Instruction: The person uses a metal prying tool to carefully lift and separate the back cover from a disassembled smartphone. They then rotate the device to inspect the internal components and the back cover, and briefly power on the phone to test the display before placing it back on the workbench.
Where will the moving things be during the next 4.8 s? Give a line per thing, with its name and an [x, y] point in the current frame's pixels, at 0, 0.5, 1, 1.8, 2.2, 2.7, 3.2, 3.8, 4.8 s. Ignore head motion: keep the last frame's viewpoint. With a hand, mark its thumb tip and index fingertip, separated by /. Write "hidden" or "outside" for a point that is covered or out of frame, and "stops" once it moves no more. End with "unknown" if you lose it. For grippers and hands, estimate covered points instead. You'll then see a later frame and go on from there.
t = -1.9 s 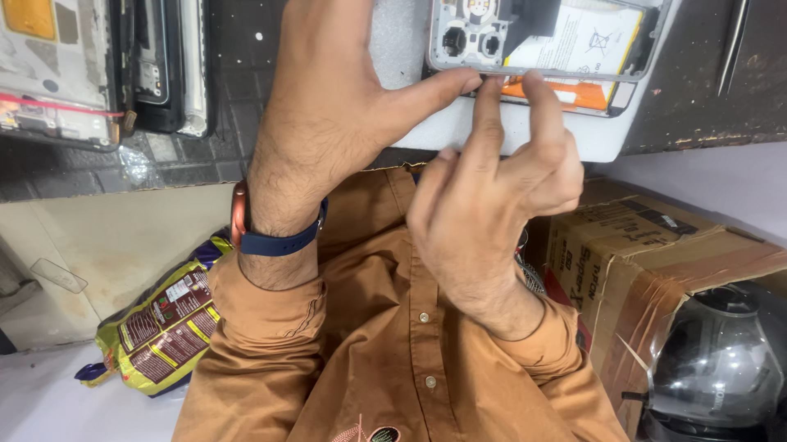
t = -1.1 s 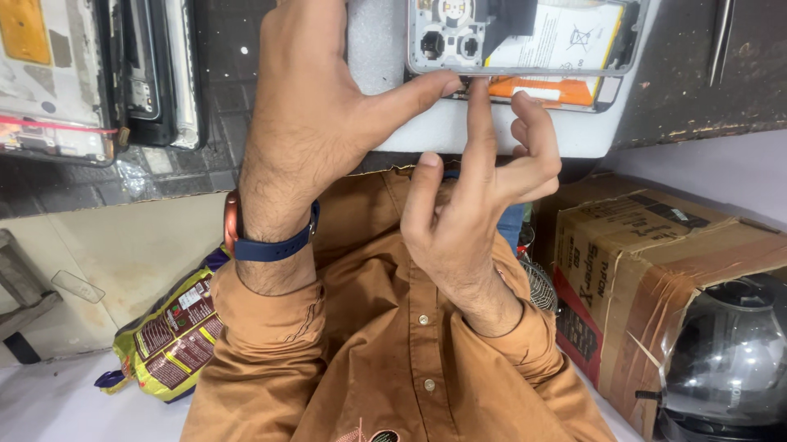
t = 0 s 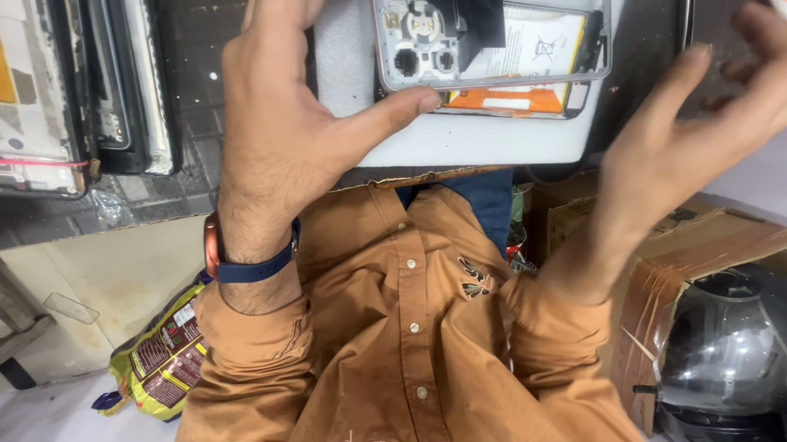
silver phone back frame with black film: [492, 34] [498, 32] [497, 37] [488, 53] [483, 58] [471, 54] [470, 54] [469, 54] [462, 60]
left hand: [415, 103]/outside [415, 108]/outside [417, 110]/outside [409, 122]/[350, 25] [404, 127]/[348, 47] [397, 128]/[343, 44] [399, 129]/[343, 48] [397, 130]/[340, 45] [393, 134]/[338, 48]
right hand: [687, 83]/[728, 45] [694, 77]/[704, 44] [728, 68]/[715, 42] [475, 120]/[500, 98] [495, 119]/[491, 105] [485, 116]/[474, 96] [493, 115]/[482, 96] [478, 113]/[474, 100] [477, 120]/[465, 104]

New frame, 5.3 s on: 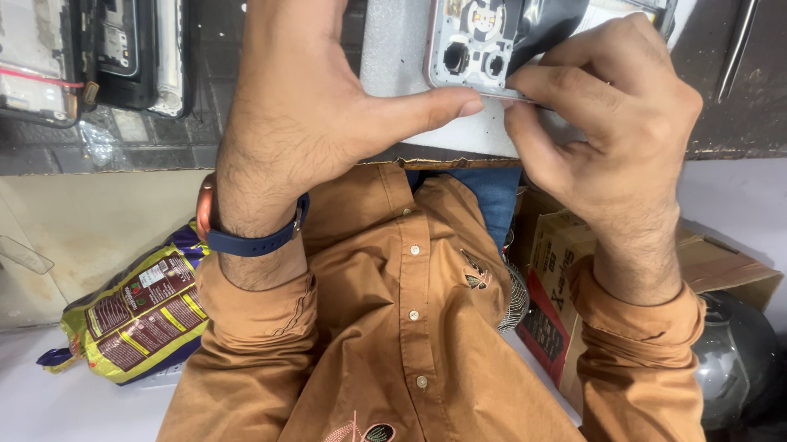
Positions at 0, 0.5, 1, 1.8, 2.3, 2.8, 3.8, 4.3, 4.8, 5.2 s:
silver phone back frame with black film: [541, 32] [536, 37] [541, 28] [534, 22] [557, 41] [561, 37] outside outside outside outside
right hand: [535, 103]/[531, 85] [531, 99]/[534, 81] [537, 91]/[537, 74] [496, 90]/[508, 80] [511, 120]/[523, 102] [519, 123]/[524, 90] [572, 5]/outside [562, 13]/outside [562, 13]/outside [556, 10]/outside

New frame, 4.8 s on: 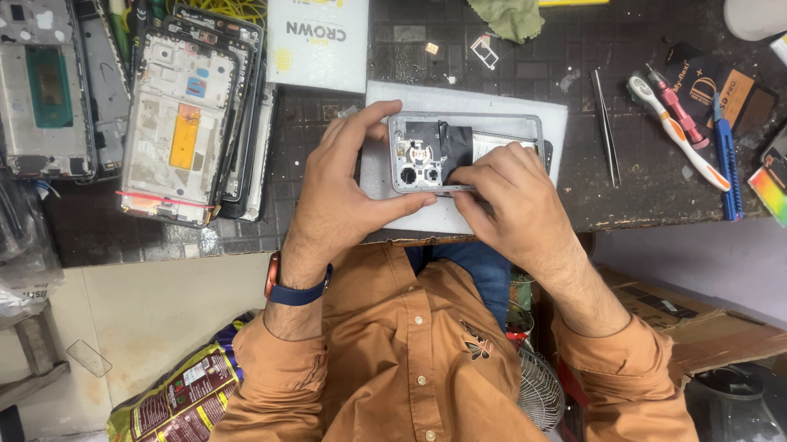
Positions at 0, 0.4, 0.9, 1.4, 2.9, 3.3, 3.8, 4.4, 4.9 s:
left hand: [430, 202]/[396, 107] [435, 204]/[395, 110] [440, 206]/[391, 122] [434, 218]/[384, 119] [436, 221]/[390, 123] stops

